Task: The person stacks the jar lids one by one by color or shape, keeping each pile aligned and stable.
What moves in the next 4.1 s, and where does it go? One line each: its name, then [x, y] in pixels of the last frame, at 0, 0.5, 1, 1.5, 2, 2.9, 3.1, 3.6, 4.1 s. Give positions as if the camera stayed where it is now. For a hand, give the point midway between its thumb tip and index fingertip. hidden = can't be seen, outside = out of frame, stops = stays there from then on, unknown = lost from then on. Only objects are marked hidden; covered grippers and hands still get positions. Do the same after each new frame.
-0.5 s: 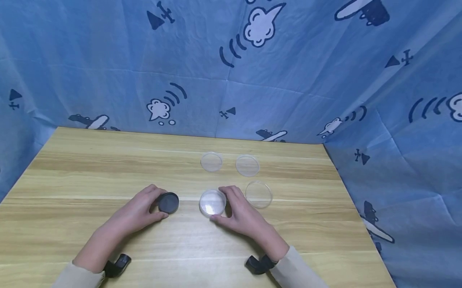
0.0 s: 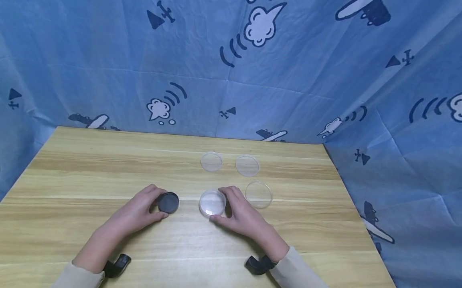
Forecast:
right hand: [223, 204] [223, 204] [228, 184] [227, 167] [225, 162] [221, 162] stops

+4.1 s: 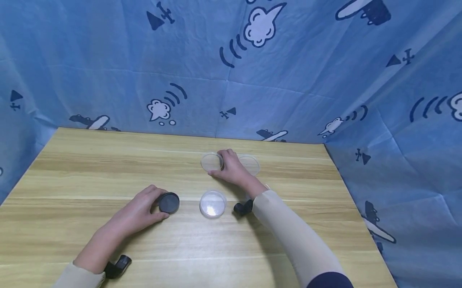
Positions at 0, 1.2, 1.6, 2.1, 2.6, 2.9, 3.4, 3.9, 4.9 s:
small clear round lid: [212, 162] [213, 165] [216, 170] [219, 174] [218, 176] [218, 181] [218, 187] [216, 194] [213, 201]
right hand: [221, 163] [224, 167] [226, 171] [229, 174] [229, 178] [228, 181] [228, 189] [226, 195] [222, 203]

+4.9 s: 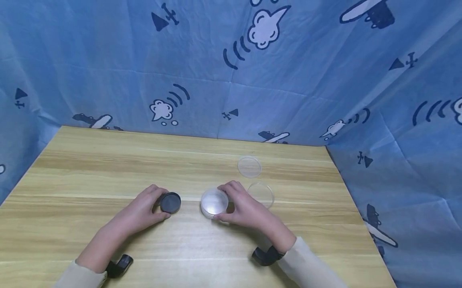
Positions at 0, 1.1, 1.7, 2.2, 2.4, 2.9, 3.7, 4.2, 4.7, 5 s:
right hand: [224, 204] [224, 202] [227, 200] [245, 185] [256, 182] [270, 187] [266, 194] [266, 195] stops

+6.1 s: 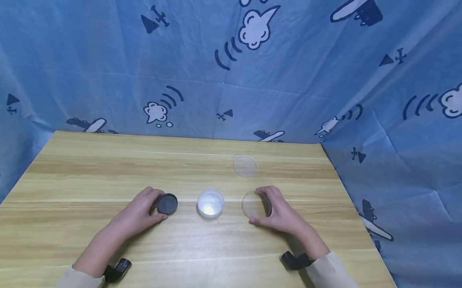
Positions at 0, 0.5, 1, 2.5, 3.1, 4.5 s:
right hand: [261, 205] [261, 206] [260, 206] [260, 205] [265, 196] [264, 171]

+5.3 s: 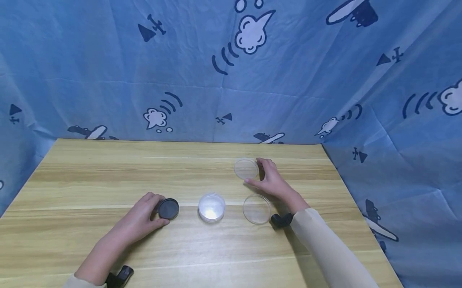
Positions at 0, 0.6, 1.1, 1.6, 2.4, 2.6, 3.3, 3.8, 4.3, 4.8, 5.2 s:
frosted clear round lid: [246, 169] [246, 169] [246, 169] [246, 168] [246, 170] [246, 171] [247, 174] [247, 176] [249, 181] [253, 184] [253, 189]
right hand: [260, 170] [256, 168] [256, 168] [256, 168] [256, 169] [256, 170] [257, 172] [258, 175] [260, 179] [263, 183] [264, 188]

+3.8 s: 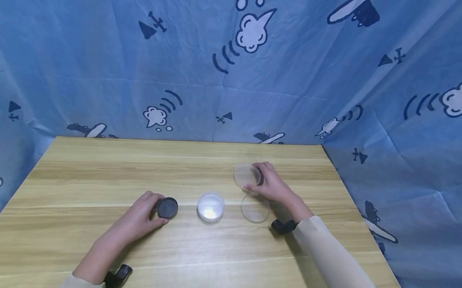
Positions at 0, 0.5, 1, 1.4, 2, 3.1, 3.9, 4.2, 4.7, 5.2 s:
frosted clear round lid: [247, 176] [249, 180] [252, 184] [252, 189] [254, 193] [256, 205] stops
right hand: [257, 175] [259, 179] [263, 183] [263, 188] [265, 193] [265, 203] [266, 207] stops

